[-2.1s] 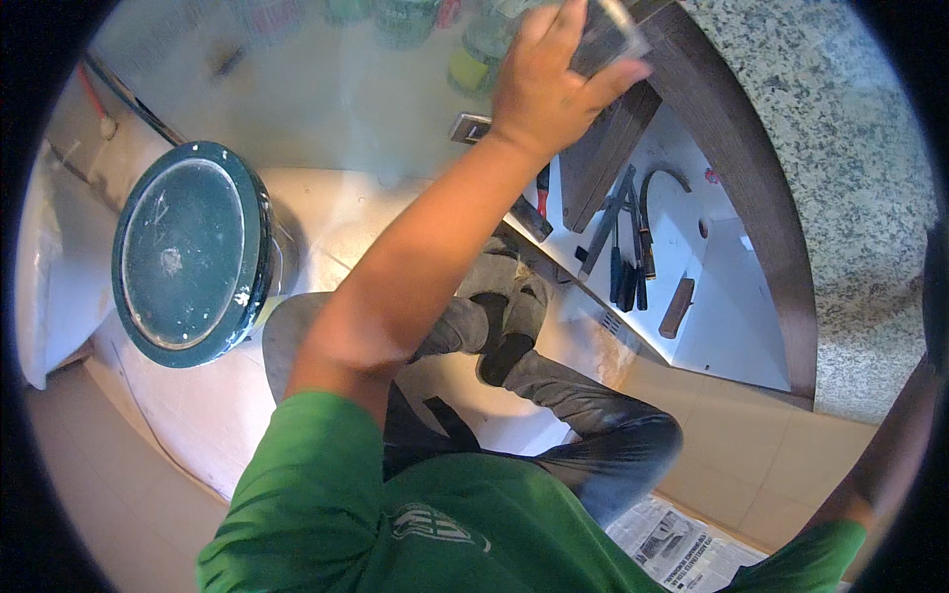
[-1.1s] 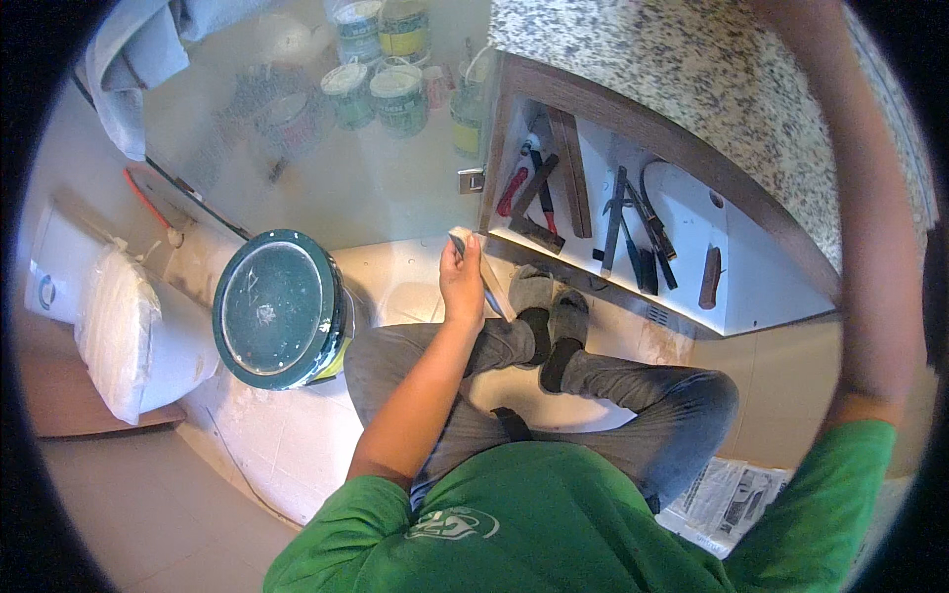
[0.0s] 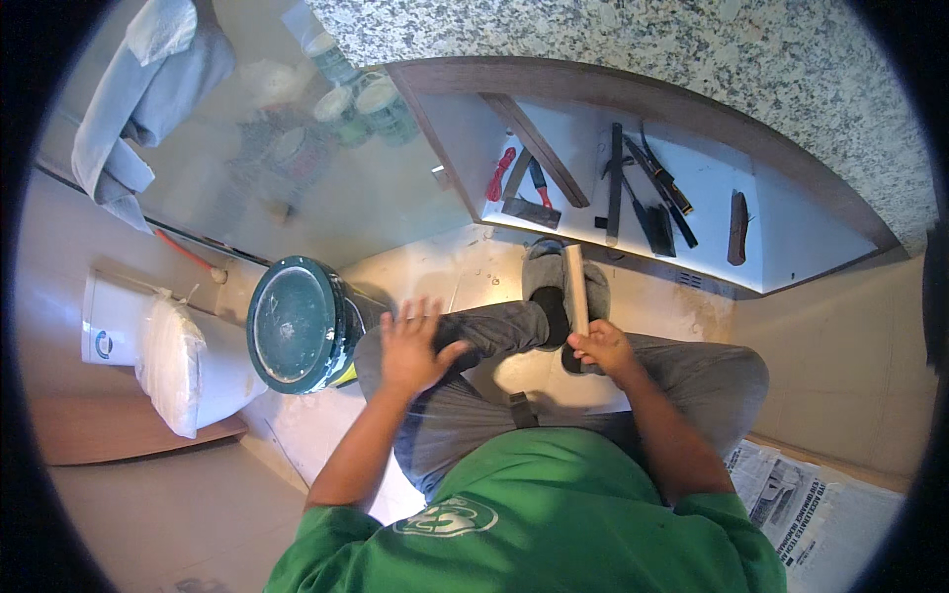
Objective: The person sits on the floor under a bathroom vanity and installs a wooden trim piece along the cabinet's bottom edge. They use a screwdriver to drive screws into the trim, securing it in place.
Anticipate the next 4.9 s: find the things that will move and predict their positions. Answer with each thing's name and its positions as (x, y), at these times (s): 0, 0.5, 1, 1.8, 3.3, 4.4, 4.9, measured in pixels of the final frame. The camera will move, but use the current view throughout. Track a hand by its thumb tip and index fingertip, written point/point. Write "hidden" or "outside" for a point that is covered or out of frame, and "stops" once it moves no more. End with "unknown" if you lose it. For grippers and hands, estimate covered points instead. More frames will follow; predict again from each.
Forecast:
left hand: (459, 343)/(433, 303) (371, 409)/(393, 404) (415, 179)/(401, 183) (408, 113)/(416, 111) (433, 91)/(447, 81) (436, 281)/(443, 276) (471, 293)/(473, 291)
right hand: (568, 336)/(578, 337) (576, 322)/(579, 334) (584, 319)/(583, 329) (583, 318)/(589, 317) stops

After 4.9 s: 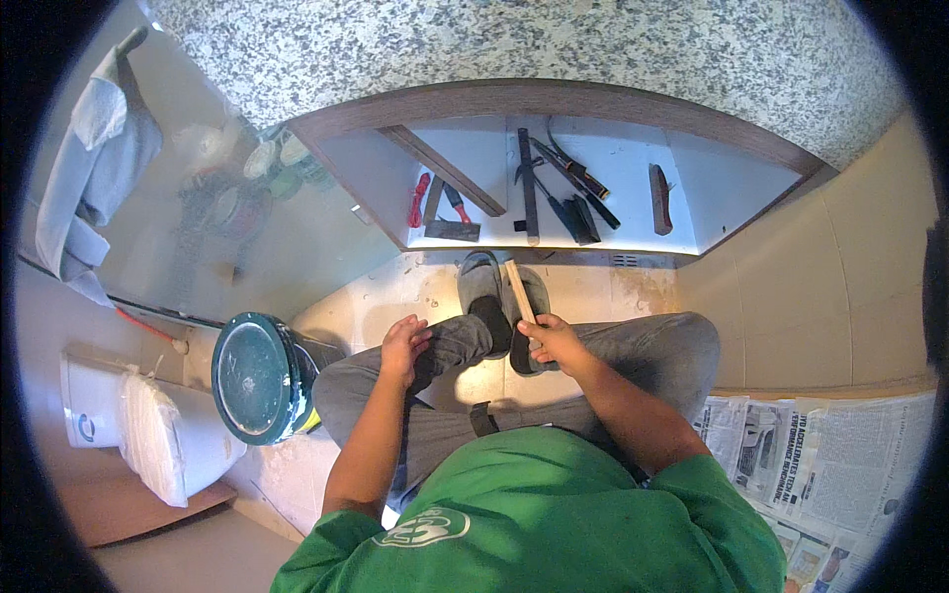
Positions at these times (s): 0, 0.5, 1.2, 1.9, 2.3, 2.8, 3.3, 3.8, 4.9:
left hand: (411, 318)/(415, 316) (413, 320)/(417, 317) (414, 320)/(419, 319) (415, 321)/(420, 319) (418, 321)/(421, 321) (420, 322)/(423, 320) (425, 323)/(430, 331) (432, 320)/(437, 324) (372, 390)/(348, 363)
right hand: (518, 323)/(531, 323) (518, 323)/(536, 321) (515, 323)/(534, 323) (514, 324)/(534, 322) (513, 324)/(533, 322) (513, 324)/(534, 323) (511, 325)/(523, 327) (517, 320)/(527, 325) (538, 316)/(545, 320)

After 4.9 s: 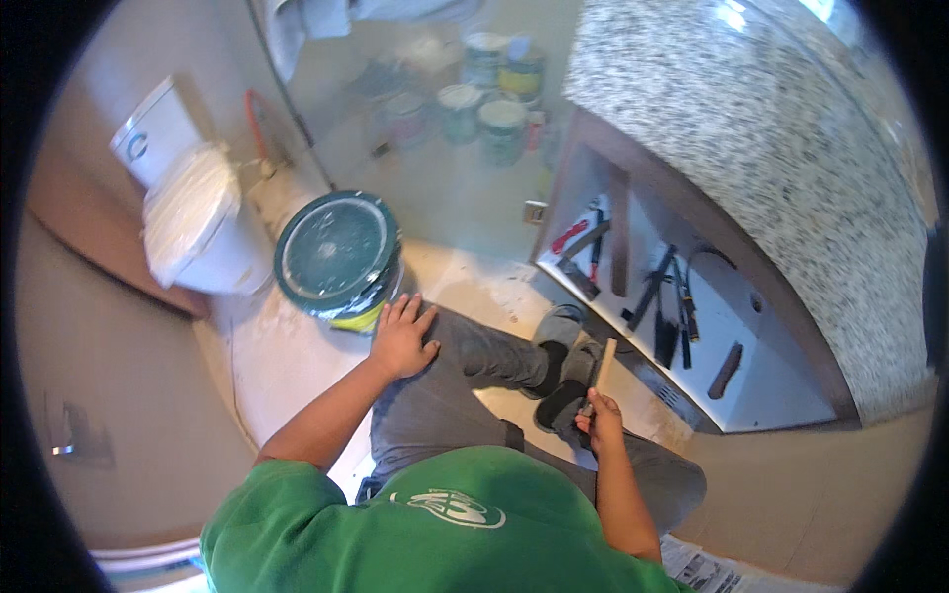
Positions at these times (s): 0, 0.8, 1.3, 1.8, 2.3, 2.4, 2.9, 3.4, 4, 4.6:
wooden sanding block with dark face: (601, 377) (572, 377) (569, 375) (591, 365) (602, 364) (604, 364) (605, 367) (606, 366) (612, 367) (718, 337)
left hand: (435, 343)/(433, 307) (439, 345)/(432, 320) (436, 347)/(428, 322) stops
right hand: (592, 389)/(591, 396) (594, 387)/(591, 397) (592, 388)/(589, 398) (585, 391)/(584, 397) (581, 391)/(579, 398) (581, 391)/(579, 397) (581, 391)/(579, 399) (579, 390)/(580, 398) (578, 388)/(579, 398) (699, 352)/(701, 360)

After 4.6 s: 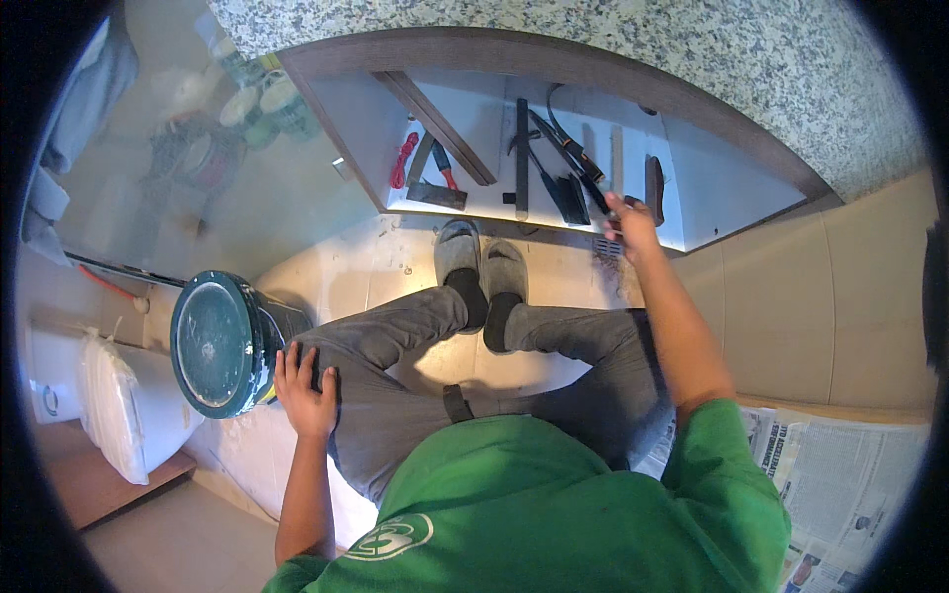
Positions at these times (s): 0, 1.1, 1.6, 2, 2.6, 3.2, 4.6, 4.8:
left hand: (327, 372)/(311, 352) (325, 383)/(309, 362) (331, 335)/(309, 322) (413, 386)/(409, 389) outside (402, 363)/(412, 358) (398, 226)/(388, 213) (398, 225)/(389, 213)
right hand: (607, 193)/(615, 198) (612, 203)/(632, 200) (585, 315)/(602, 313) (567, 325)/(577, 310) (577, 315)/(577, 291) (571, 317)/(578, 301) (647, 317)/(659, 312) (647, 317)/(660, 312)

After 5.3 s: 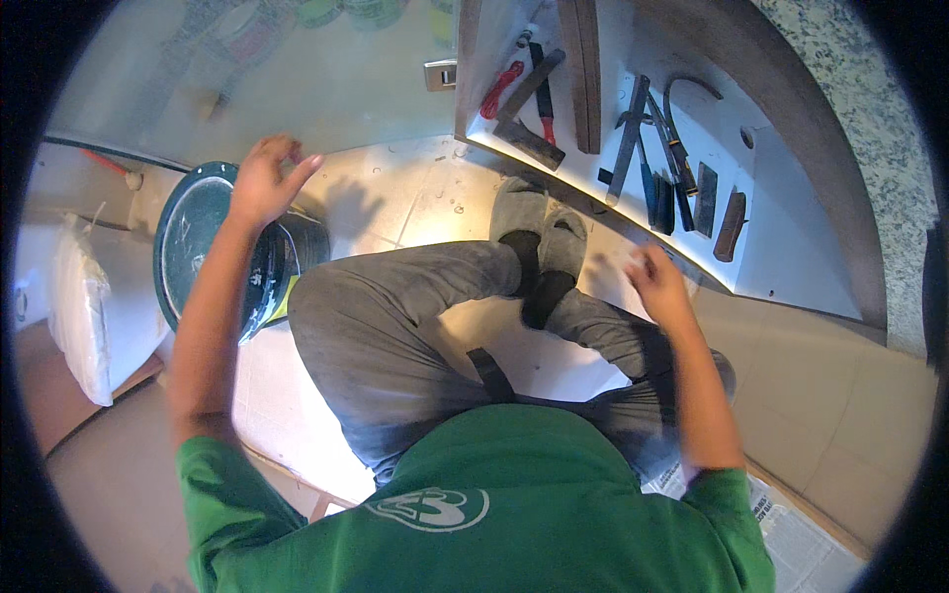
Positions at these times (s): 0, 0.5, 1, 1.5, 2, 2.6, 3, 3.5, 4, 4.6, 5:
file with black and yellow handle: (676, 147) (676, 147) (676, 147) (676, 147) (669, 141) (680, 150) (706, 155) (651, 156) (668, 177) (676, 174) (635, 254)
metal try square: (516, 126) (517, 121) (532, 110) stops
left hand: (318, 158)/(301, 158) (292, 189)/(288, 173) (290, 189)/(287, 179) (285, 188)/(282, 182) (283, 189)/(280, 184) (282, 184)/(280, 183) (281, 184)/(278, 182) (282, 180)/(279, 177) (284, 180)/(280, 176) (280, 179)/(276, 178) (509, 205)/(514, 168)
right hand: (629, 266)/(636, 270) (531, 157)/(542, 135) (537, 147)/(549, 131) (530, 148)/(544, 134) (674, 161)/(678, 158) (676, 170)/(688, 170) (688, 183)/(698, 188) (616, 173)/(617, 177) (646, 212)/(653, 207) (652, 210)/(656, 209) (626, 309)/(625, 293)

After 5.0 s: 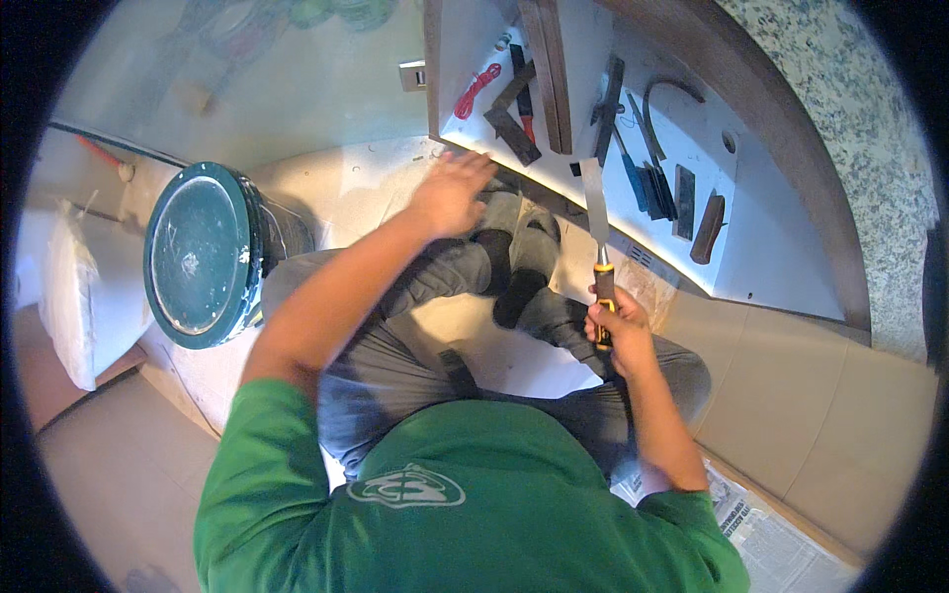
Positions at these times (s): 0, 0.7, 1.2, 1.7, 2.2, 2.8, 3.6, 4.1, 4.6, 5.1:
file with black and yellow handle: (602, 252) (584, 229) (533, 202) (528, 190) (529, 191) (532, 186) (529, 185) (526, 187) (518, 185) (517, 184)
left hand: (475, 204)/(482, 168) (505, 201)/(506, 205) (505, 162)/(517, 175) (495, 159)/(507, 171) (491, 161)/(506, 171) (495, 160)/(512, 171) (496, 154)/(509, 170) (499, 155)/(511, 171) (488, 158)/(505, 166) (487, 155)/(508, 169)
right hand: (589, 307)/(590, 291) (579, 287)/(584, 263) (561, 246)/(555, 203) (560, 226)/(548, 191) (557, 225)/(547, 187) (556, 211)/(550, 182) (550, 208)/(546, 182) (549, 217)/(536, 182) (533, 210)/(526, 187) (530, 208)/(524, 187)

